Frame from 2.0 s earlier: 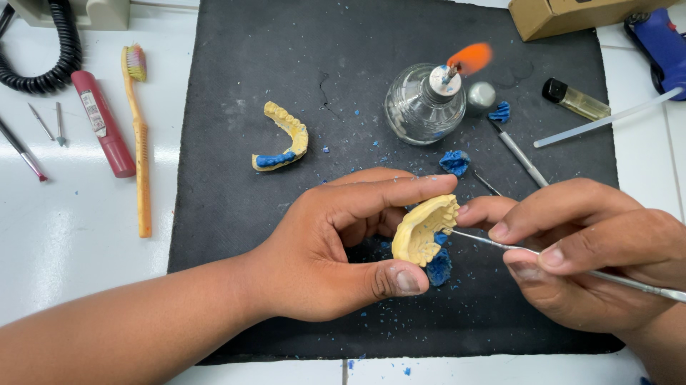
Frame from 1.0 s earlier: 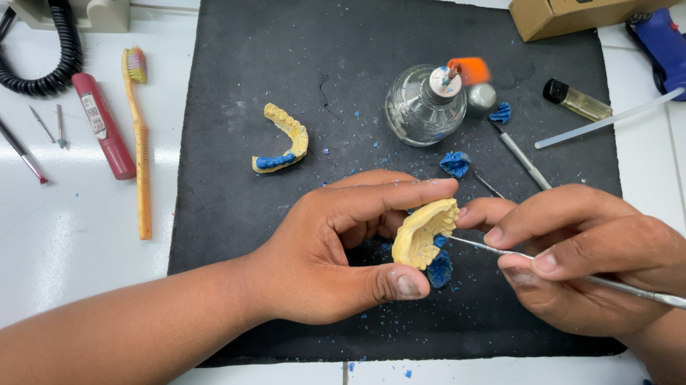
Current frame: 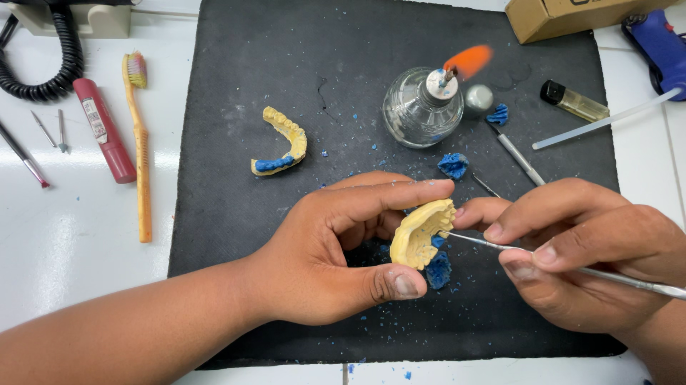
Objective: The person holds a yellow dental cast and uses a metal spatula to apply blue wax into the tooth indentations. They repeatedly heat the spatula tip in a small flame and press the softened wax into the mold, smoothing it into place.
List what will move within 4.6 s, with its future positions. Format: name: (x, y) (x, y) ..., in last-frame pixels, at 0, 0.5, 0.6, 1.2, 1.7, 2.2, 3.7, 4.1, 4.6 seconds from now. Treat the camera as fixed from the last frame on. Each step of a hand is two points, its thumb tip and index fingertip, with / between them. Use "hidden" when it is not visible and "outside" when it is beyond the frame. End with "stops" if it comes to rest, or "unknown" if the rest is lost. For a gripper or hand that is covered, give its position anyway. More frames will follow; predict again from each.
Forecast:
yellow upper dental cast: (420, 233) (420, 235) (417, 235) (393, 195) (393, 205) (409, 230) (430, 290) (430, 295) (427, 299)
double-ended metal wax spatula: (580, 269) (595, 261) (606, 232) (545, 236) (574, 209) (590, 129) (570, 342) (571, 346) (571, 350)
left hand: (420, 288)/(441, 194) (424, 294)/(436, 195) (430, 299)/(435, 194) (415, 234)/(399, 151) (402, 245)/(398, 162) (419, 275)/(411, 187) (398, 300)/(455, 268) (398, 308)/(457, 271) (397, 310)/(455, 275)
right hand: (522, 261)/(536, 248) (540, 240)/(560, 231) (558, 217)/(586, 202) (446, 250)/(454, 238) (511, 224)/(512, 212) (550, 117)/(548, 110) (514, 342)/(527, 322) (511, 341)/(530, 327) (507, 344)/(528, 331)

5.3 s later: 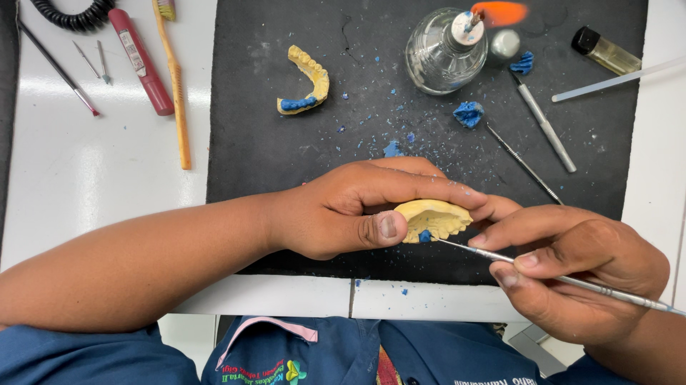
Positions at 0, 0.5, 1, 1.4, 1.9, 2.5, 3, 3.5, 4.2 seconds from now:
yellow upper dental cast: (433, 219) (432, 220) (437, 217) (436, 219) (437, 222) (406, 135) (410, 135) (426, 145) (426, 178)
double-ended metal wax spatula: (564, 278) (562, 279) (576, 271) (570, 272) (578, 276) (537, 197) (560, 189) (622, 83) (599, 207)
left hand: (402, 222)/(466, 203) (400, 224)/(464, 205) (405, 233)/(468, 190) (405, 234)/(467, 194) (405, 235)/(468, 194) (374, 139)/(424, 100) (380, 145)/(427, 104) (402, 157)/(444, 111) (393, 186)/(454, 137)
right hand: (504, 272)/(526, 263) (506, 274)/(527, 266) (518, 264)/(539, 254) (514, 266)/(535, 258) (528, 267)/(544, 261) (463, 192)/(477, 190) (481, 178)/(500, 183) (591, 67)/(592, 57) (564, 202)/(568, 187)

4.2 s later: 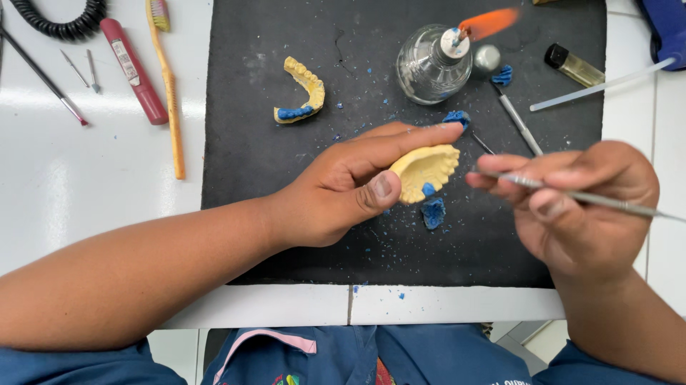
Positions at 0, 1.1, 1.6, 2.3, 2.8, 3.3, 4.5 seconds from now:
yellow upper dental cast: (424, 172) (421, 190) (421, 190) (420, 191) (420, 191) (398, 135) (413, 149)
double-ended metal wax spatula: (581, 196) (538, 251) (537, 251) (537, 254) (537, 256) (520, 190) (584, 71)
left hand: (395, 179)/(447, 134) (395, 195)/(453, 168) (395, 197)/(452, 169) (392, 199)/(452, 171) (395, 195)/(453, 171) (362, 126)/(418, 108) (383, 147)/(438, 116)
right hand: (550, 193)/(553, 178) (490, 242)/(498, 230) (488, 243)/(496, 231) (487, 248)/(494, 231) (490, 252)/(496, 235) (453, 188)/(461, 188) (565, 61)/(561, 61)

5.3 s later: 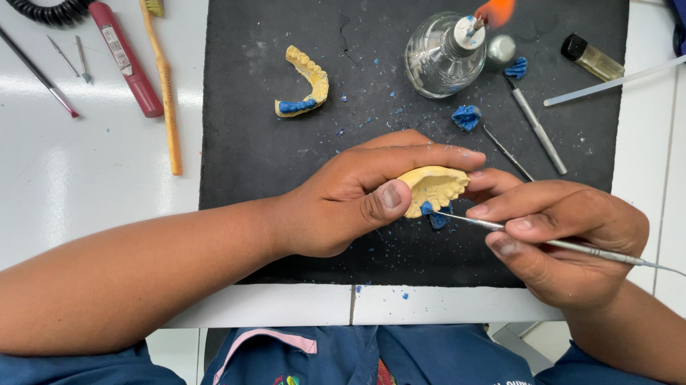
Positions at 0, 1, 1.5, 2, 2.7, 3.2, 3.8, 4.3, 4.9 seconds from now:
double-ended metal wax spatula: (560, 244) (561, 246) (560, 247) (555, 247) (602, 200) (605, 76) (635, 155) (559, 249) (549, 251)
right hand: (504, 236)/(519, 229) (500, 237)/(515, 227) (496, 238)/(513, 228) (496, 240)/(511, 230) (565, 193)/(572, 182) (577, 61)/(573, 45) (590, 148)/(579, 131) (509, 238)/(511, 224) (495, 239)/(500, 221)

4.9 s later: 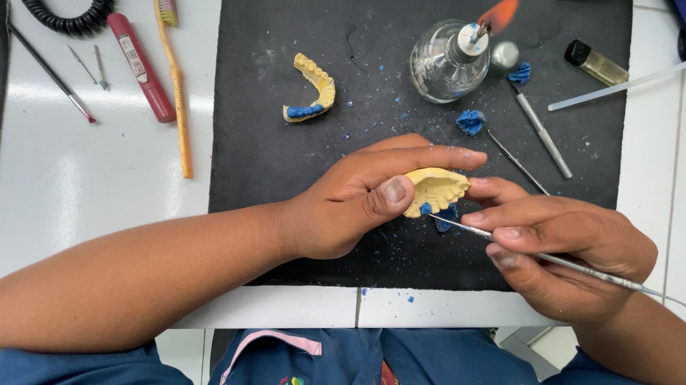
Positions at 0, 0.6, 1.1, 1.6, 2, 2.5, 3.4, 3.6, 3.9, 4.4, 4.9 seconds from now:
yellow upper dental cast: (435, 190) (436, 191) (436, 191) (436, 191) (438, 193) (438, 193) (438, 193) (423, 156) (420, 149) (418, 150) (426, 155)
double-ended metal wax spatula: (554, 259) (554, 259) (555, 259) (557, 259) (557, 261) (558, 260) (579, 253) (602, 200) (542, 202) (581, 178) (608, 75)
left hand: (400, 186)/(463, 168) (401, 184)/(463, 169) (403, 182)/(466, 171) (404, 184)/(465, 169) (408, 186)/(468, 171) (408, 188)/(467, 172) (402, 184)/(469, 163) (383, 150)/(448, 125) (385, 134)/(440, 121) (384, 138)/(438, 122) (393, 142)/(448, 125)
right hand: (500, 247)/(504, 228) (499, 245)/(503, 230) (503, 248)/(504, 230) (503, 246)/(507, 232) (500, 245)/(503, 229) (501, 245)/(502, 229) (531, 232)/(534, 218) (543, 190)/(556, 185) (468, 193)/(479, 196) (513, 168)/(520, 169) (594, 59)/(577, 56)

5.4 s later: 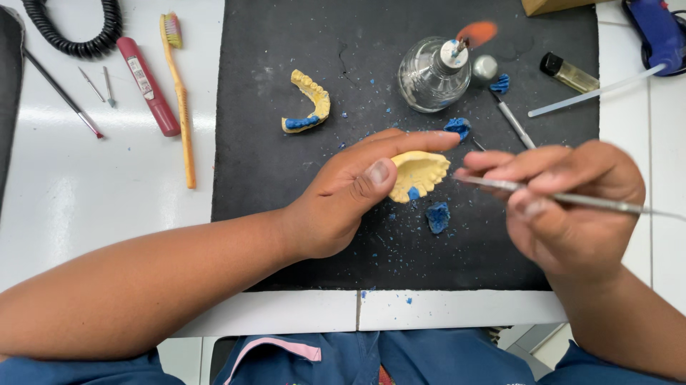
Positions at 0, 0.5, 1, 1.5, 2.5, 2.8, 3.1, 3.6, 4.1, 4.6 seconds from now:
yellow upper dental cast: (418, 174) (425, 187) (429, 188) (427, 187) (429, 187) (424, 181) (425, 171) (428, 180) (422, 174) (416, 161)
double-ended metal wax spatula: (573, 199) (551, 241) (549, 241) (547, 241) (549, 241) (574, 213) (605, 90) (572, 82) (574, 83) (540, 177)
left hand: (380, 166)/(442, 144) (396, 181)/(454, 164) (400, 183)/(455, 166) (400, 180)/(456, 166) (401, 182)/(454, 167) (399, 173)/(451, 156) (398, 160)/(449, 143) (402, 170)/(449, 151) (394, 165)/(445, 146) (388, 155)/(433, 134)
right hand: (528, 196)/(540, 184) (494, 232)/(508, 226) (493, 230)/(507, 223) (491, 233)/(505, 224) (490, 231)/(505, 224) (532, 206)/(547, 191) (581, 88)/(578, 79) (554, 71)/(543, 63) (560, 77)/(549, 68) (484, 187)/(486, 181)

